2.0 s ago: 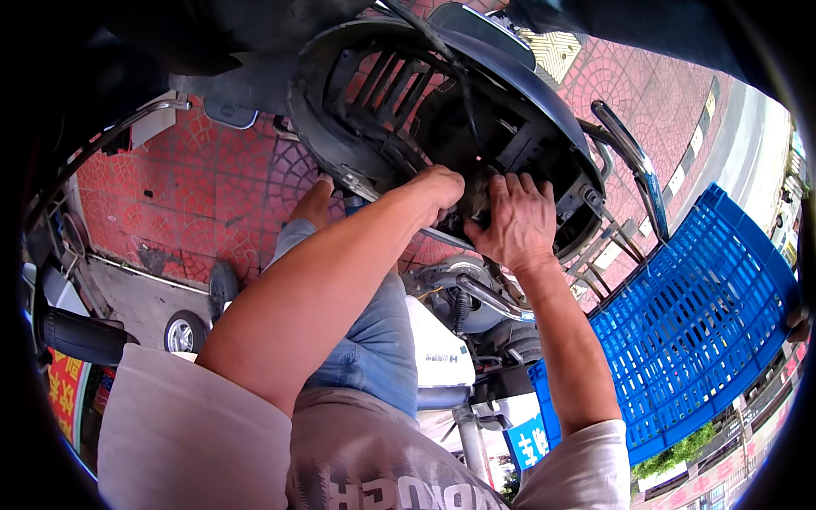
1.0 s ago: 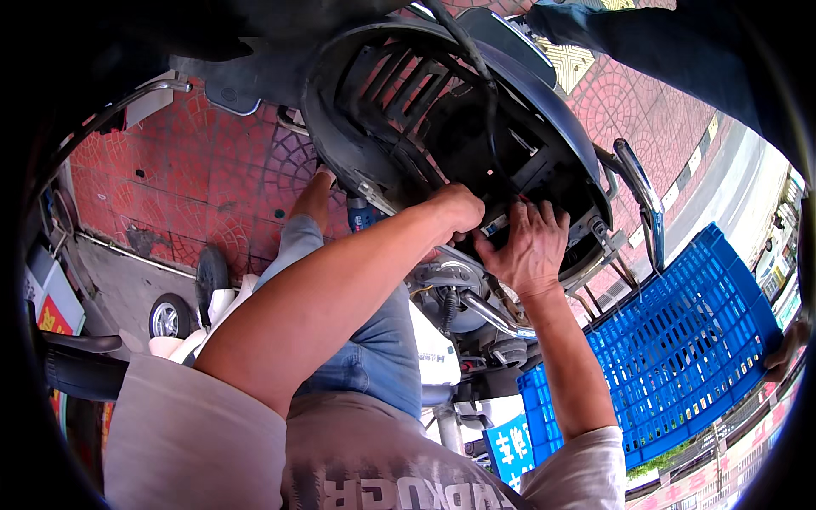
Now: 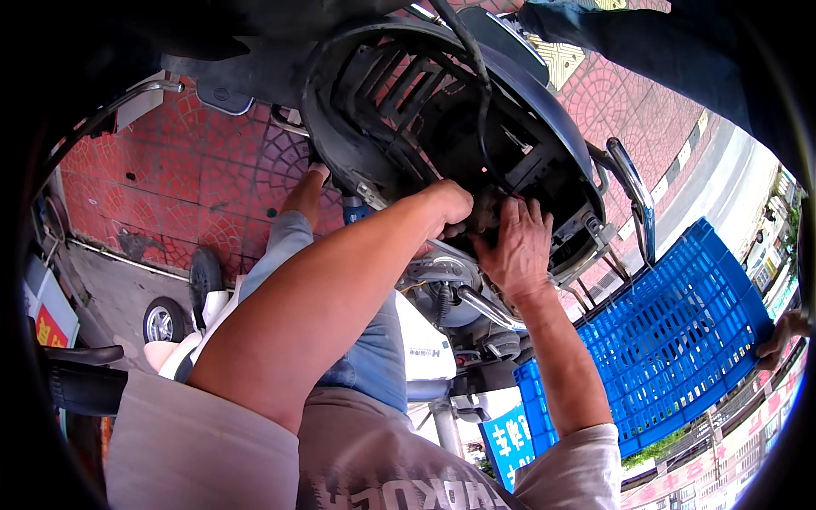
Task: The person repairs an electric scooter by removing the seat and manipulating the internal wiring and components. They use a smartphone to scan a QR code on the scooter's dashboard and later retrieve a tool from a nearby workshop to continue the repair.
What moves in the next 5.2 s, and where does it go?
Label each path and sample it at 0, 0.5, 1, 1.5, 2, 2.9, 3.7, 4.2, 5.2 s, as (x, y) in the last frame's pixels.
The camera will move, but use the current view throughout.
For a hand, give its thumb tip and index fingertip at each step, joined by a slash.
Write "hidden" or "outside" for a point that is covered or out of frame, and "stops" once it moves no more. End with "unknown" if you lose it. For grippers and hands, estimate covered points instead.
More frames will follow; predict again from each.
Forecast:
left hand: (467, 206)/(470, 216) (470, 213)/(468, 218) (469, 213)/(466, 225) (483, 230)/(478, 193) (490, 216)/(480, 188) (488, 213)/(478, 182) (465, 204)/(462, 209) stops
right hand: (479, 238)/(503, 195) (481, 238)/(509, 203) (482, 240)/(507, 196) (485, 233)/(511, 193) (477, 225)/(512, 184) (479, 228)/(505, 192) (474, 221)/(506, 198) (485, 211)/(512, 179) (486, 219)/(507, 196)

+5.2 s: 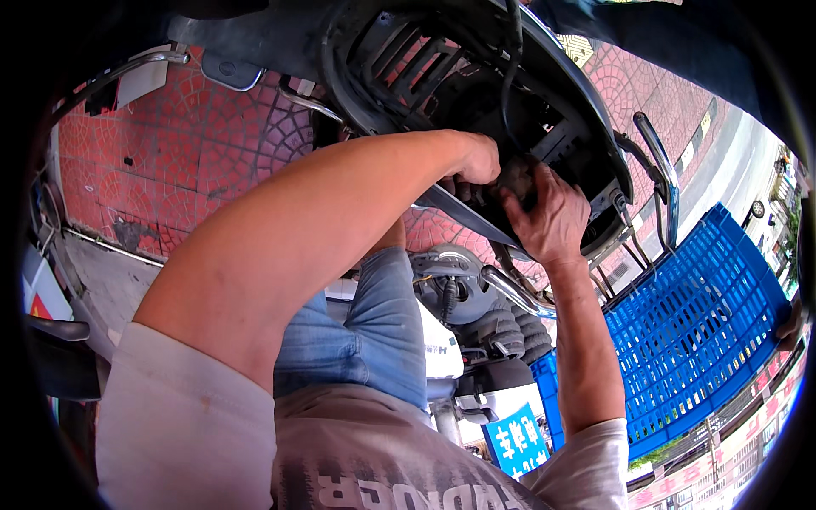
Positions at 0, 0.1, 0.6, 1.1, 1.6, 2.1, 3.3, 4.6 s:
small wired electrical component: (515, 177) (514, 177) (514, 174) (521, 169) (517, 146) hidden hidden hidden
left hand: (489, 180)/(485, 187) (490, 181)/(487, 184) (489, 170)/(493, 177) (498, 148)/(490, 140) (202, 297)/(206, 294) (203, 306)/(210, 306) (64, 232)/(64, 238) unknown
right hand: (511, 195)/(531, 172) (511, 195)/(531, 173) (517, 184)/(529, 171) (508, 176)/(522, 152) (506, 162)/(539, 136) (470, 239)/(501, 233) unknown

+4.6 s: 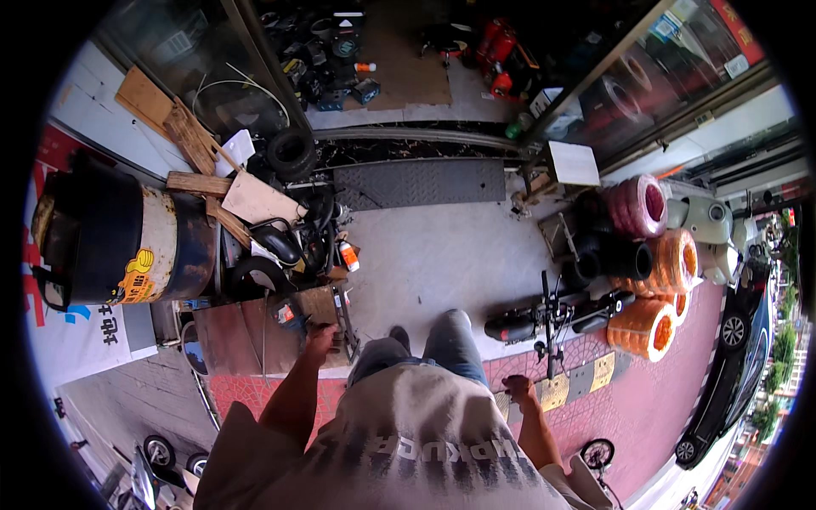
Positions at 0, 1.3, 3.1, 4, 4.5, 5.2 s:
left hand: (336, 325)/(338, 331) (311, 36)/(309, 41) unknown
right hand: (505, 379)/(506, 381) (436, 52)/(442, 55) (230, 24)/(227, 26) (220, 39)/(221, 37) (222, 37)/(219, 40) (227, 33)/(230, 31)

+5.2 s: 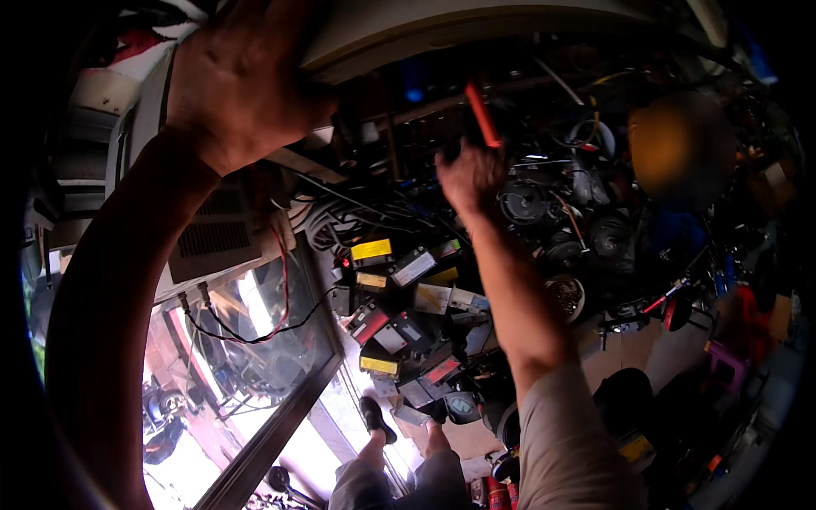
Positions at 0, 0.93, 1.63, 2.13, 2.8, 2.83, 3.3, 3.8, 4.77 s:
dark-handled screwdriver: hidden hidden hidden (214, 422) (172, 395) (173, 391) (112, 331) (106, 327) (101, 387)
left hand: (311, 79)/outside (297, 493)/(293, 487) outside outside (149, 441)/(151, 437) (146, 438)/(148, 434) (188, 444)/(191, 444) (125, 405)/(127, 403) (134, 373)/(135, 370)
right hand: (439, 150)/(458, 146) (556, 476)/(558, 477) (301, 454)/(304, 449) (219, 428)/(218, 423) (171, 399)/(172, 394) (172, 394)/(173, 390) (114, 336)/(116, 334) (108, 331)/(109, 329) (102, 389)/(103, 387)

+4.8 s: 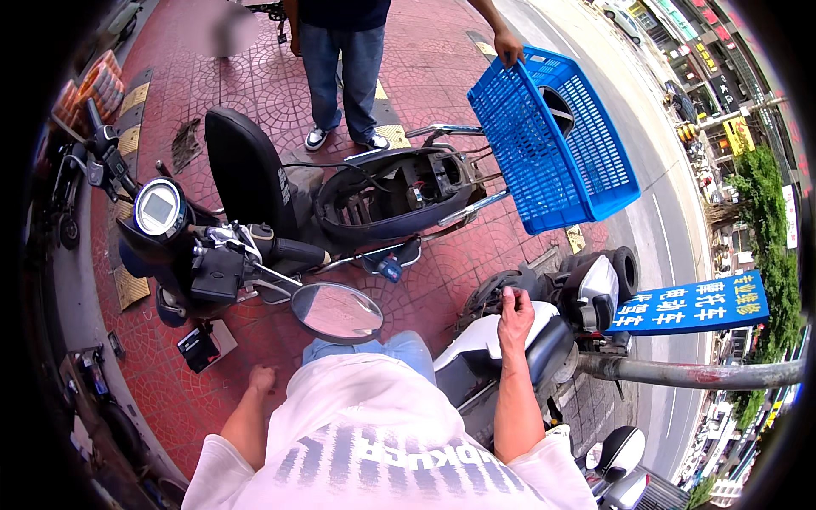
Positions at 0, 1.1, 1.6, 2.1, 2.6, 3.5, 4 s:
dark-handled screwdriver: (516, 298) (429, 205) (425, 204) (422, 201) (428, 192) (417, 188) (417, 192)
left hand: (277, 369)/(279, 372) (419, 196)/(411, 206) stops
right hand: (510, 291)/(505, 298) (431, 212)/(427, 206) (428, 212)/(424, 207) (422, 206)/(423, 203) (424, 196)/(427, 196) (418, 195)/(417, 186) (417, 196)/(418, 188)

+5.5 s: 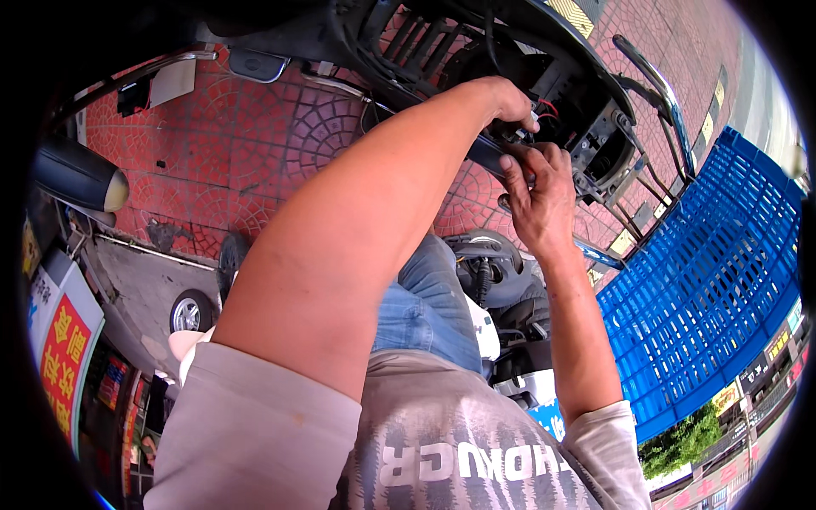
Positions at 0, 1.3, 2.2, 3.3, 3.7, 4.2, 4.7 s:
dark-handled screwdriver: (523, 156) (623, 157) (549, 126) hidden hidden hidden hidden
left hand: (540, 133)/(519, 123) (528, 129)/(511, 118) (533, 122)/(521, 124) (262, 220)/(263, 215) (172, 196)/(176, 190) (164, 199)/(170, 200) (228, 121)/(249, 117)
right hand: (506, 162)/(513, 154) (598, 136)/(592, 147) (533, 135)/(550, 133) (485, 210)/(510, 184) (456, 193)/(477, 181) (468, 186)/(477, 188) unknown

